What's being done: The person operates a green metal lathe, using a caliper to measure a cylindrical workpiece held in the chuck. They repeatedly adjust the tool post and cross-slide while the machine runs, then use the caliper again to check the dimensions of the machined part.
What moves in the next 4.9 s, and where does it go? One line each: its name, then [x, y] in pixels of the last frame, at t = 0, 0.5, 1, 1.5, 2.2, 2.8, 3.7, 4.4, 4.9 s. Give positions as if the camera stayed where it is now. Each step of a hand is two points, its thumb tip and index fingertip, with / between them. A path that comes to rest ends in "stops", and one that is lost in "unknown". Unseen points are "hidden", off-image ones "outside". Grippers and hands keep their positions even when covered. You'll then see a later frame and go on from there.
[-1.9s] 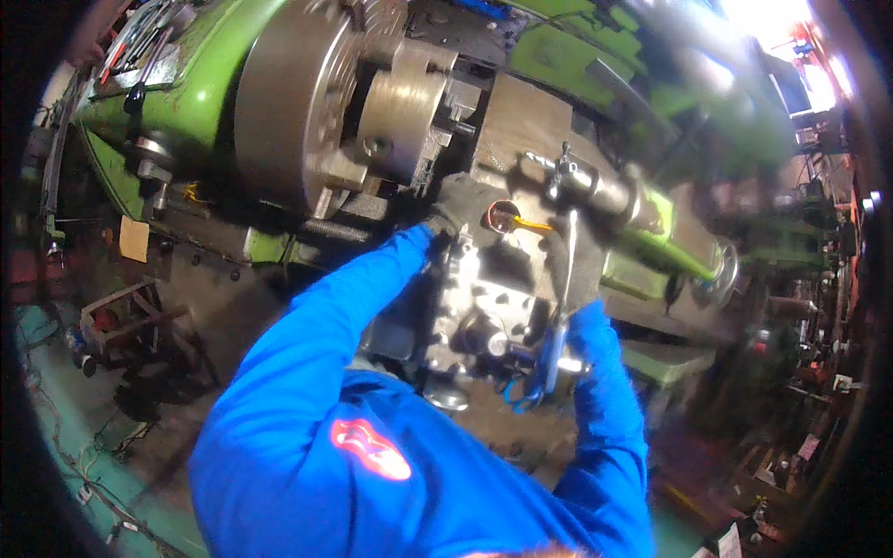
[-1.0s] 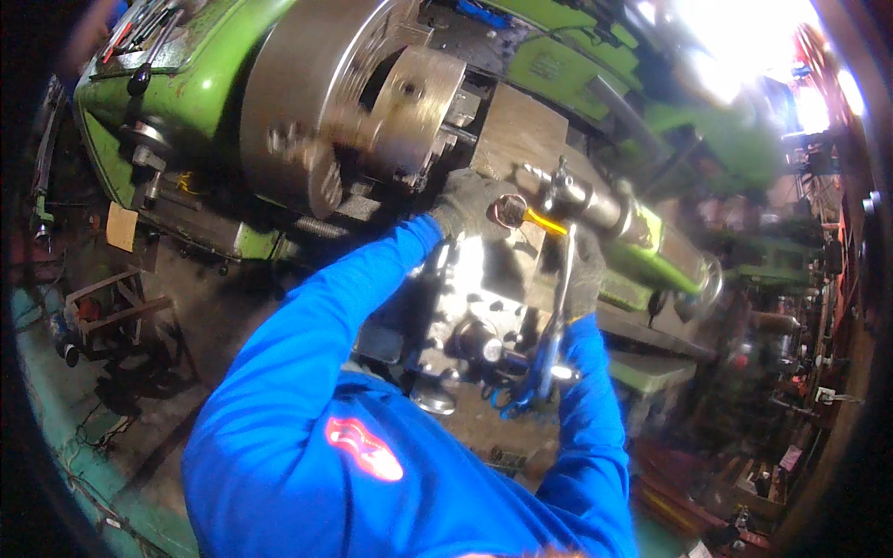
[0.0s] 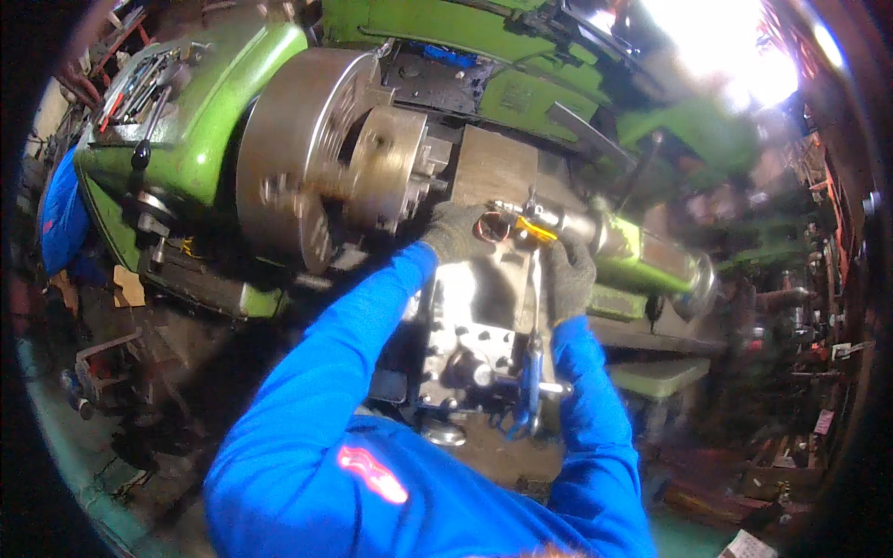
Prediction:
yellow-handled brush: [533, 229] [534, 209] [522, 200] [526, 205] [531, 205] [525, 202] [524, 207] [523, 207] [497, 230]
left hand: [492, 250]/[489, 220] [508, 233]/[508, 203] [503, 233]/[499, 212] [497, 234]/[497, 210] [495, 239]/[486, 218] [497, 237]/[489, 221] [498, 237]/[498, 212] [491, 240]/[491, 216] [492, 242]/[496, 217]
right hand: [554, 241]/[557, 230] [553, 218]/[556, 209] [538, 210]/[539, 200] [544, 219]/[546, 203] [550, 225]/[552, 204] [548, 213]/[551, 194] [544, 227]/[544, 203] [547, 226]/[549, 203] [521, 251]/[514, 230]

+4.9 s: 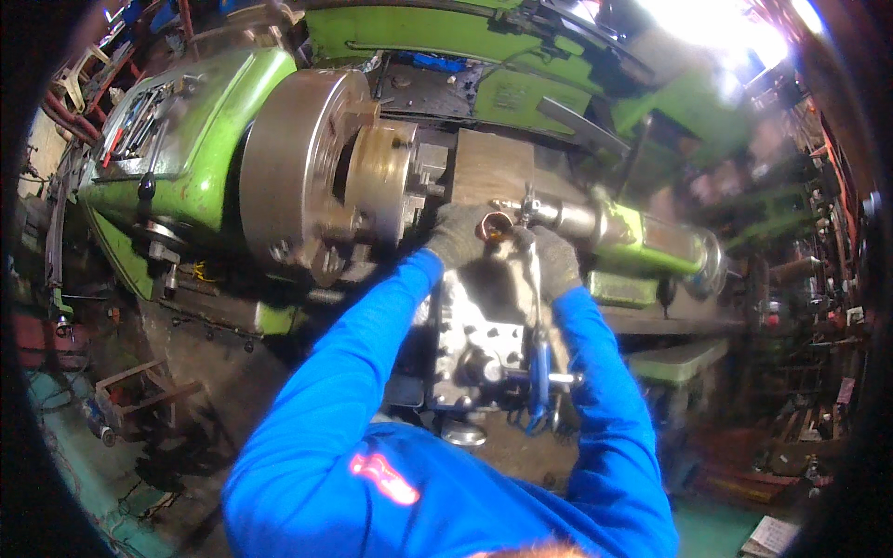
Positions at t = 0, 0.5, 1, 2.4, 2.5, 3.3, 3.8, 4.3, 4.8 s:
small red oil can: [495, 227] [498, 219] [497, 213] [492, 249] [490, 252] [489, 290] stops
yellow-handled brush: [501, 232] [528, 206] [522, 192] [500, 249] [500, 251] [494, 293] stops
left hand: [498, 243]/[500, 219] [495, 245]/[489, 222] [495, 235]/[484, 218] [484, 263]/[495, 240] [480, 268]/[492, 243] [421, 295]/[428, 275] [443, 302]/[438, 277] [416, 281]/[412, 258] [436, 314]/[429, 300]
right hand: [527, 250]/[518, 229] [550, 219]/[553, 202] [547, 211]/[547, 185] [519, 259]/[515, 245] [514, 265]/[510, 253] [583, 475]/[586, 472] [494, 499]/[495, 498] [510, 502]/[509, 500] [563, 483]/[564, 480]

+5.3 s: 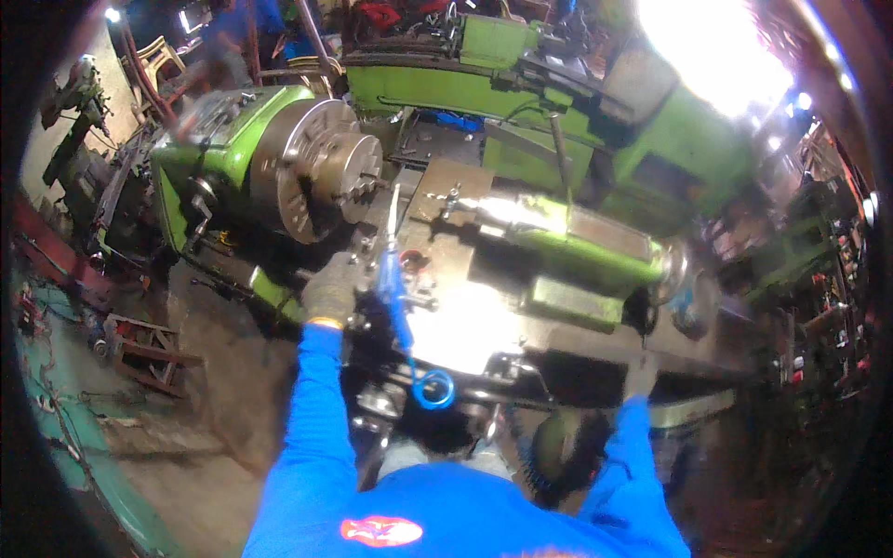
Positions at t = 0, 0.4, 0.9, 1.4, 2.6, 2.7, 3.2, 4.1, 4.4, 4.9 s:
green tailstock with handwheel: [593, 244] [593, 244] [604, 245] [599, 239] [569, 232] [557, 233] [547, 227] [570, 230] [576, 235] [571, 239]
left hand: [359, 267]/[351, 263] [333, 275]/[328, 272] [317, 283]/[309, 284] [306, 283]/[298, 289] [357, 290]/[346, 275] [361, 284]/[348, 277] [370, 294]/[354, 273] [356, 276]/[350, 279] [359, 276]/[348, 279] [373, 273]/[358, 275]
right hand: [631, 358]/[640, 352] [655, 273]/[651, 270] [679, 252]/[676, 247] [667, 226]/[665, 220] [678, 247]/[679, 246] [682, 244]/[680, 246] [675, 236]/[669, 241] [679, 264]/[673, 263] [677, 268]/[671, 265] [663, 272]/[656, 267]

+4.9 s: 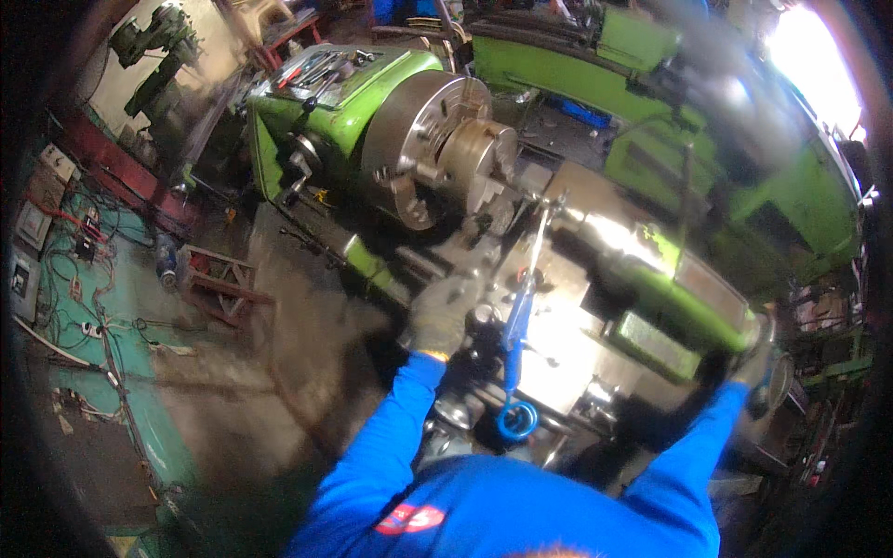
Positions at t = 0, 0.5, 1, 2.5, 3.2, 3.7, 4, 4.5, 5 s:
green tailstock with handwheel: [694, 290] [688, 288] [673, 299] [694, 266] [687, 271] [692, 270] stops
left hand: [478, 288]/[463, 284] [487, 288]/[474, 281] [501, 290]/[487, 273] [485, 293]/[480, 252] [480, 277]/[466, 264] [473, 280]/[468, 261] [470, 292]/[467, 262] [475, 273]/[462, 265] [474, 271]/[463, 265]
right hand: [770, 334]/[765, 324] [766, 333]/[761, 320] [755, 322]/[741, 310] [775, 301]/[788, 318] [771, 297]/[785, 304] [777, 296]/[780, 316] stops

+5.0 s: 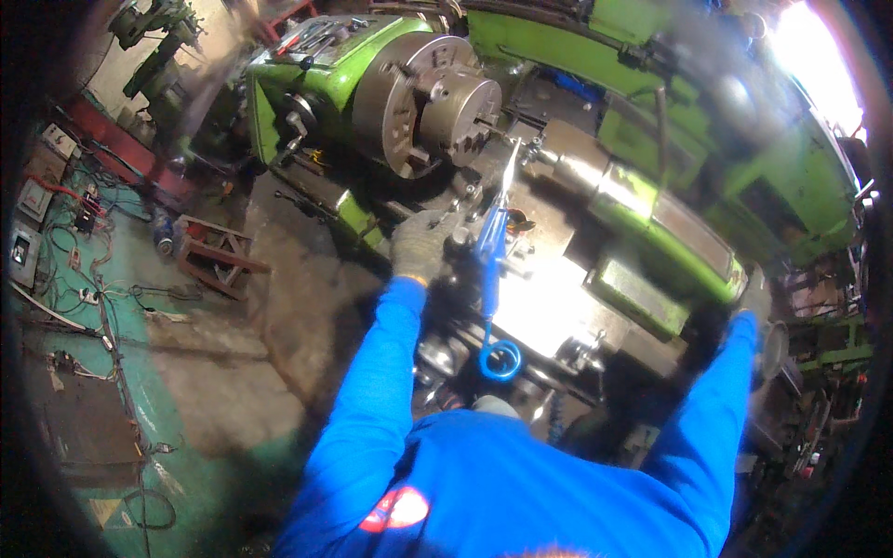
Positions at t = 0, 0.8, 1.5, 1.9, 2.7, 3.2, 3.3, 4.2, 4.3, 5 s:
left hand: [455, 220]/[445, 216] [456, 219]/[448, 220] [455, 226]/[446, 217] [456, 219]/[448, 219] [428, 221]/[430, 218] [431, 218]/[428, 214] [433, 222]/[430, 217] [447, 244]/[444, 226] [451, 248]/[448, 227] [455, 249]/[445, 228]
right hand: [758, 266]/[760, 285] [760, 268]/[764, 282] [760, 264]/[768, 282] [761, 269]/[767, 287] [751, 265]/[747, 281] [753, 264]/[744, 273] [752, 266]/[747, 271] [770, 293]/[760, 295] [767, 291]/[758, 293] [766, 289]/[751, 291]

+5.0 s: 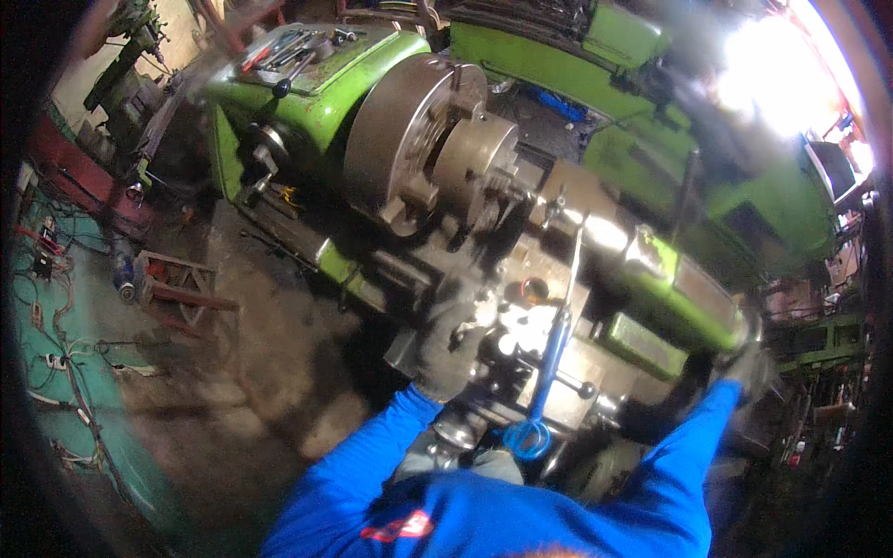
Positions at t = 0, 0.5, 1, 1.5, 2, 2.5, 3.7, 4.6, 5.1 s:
left hand: [480, 329]/[470, 307] [474, 330]/[460, 295] [352, 392]/[350, 388] [373, 386]/[375, 384] [367, 401]/[368, 395] [358, 418]/[359, 412] [380, 402]/[381, 402] stops
right hand: [760, 329]/[744, 329] [708, 352]/[711, 345] [601, 324]/[607, 315] [584, 317]/[588, 307] [576, 321]/[581, 308] [582, 316]/[589, 306] [595, 325]/[600, 317] stops

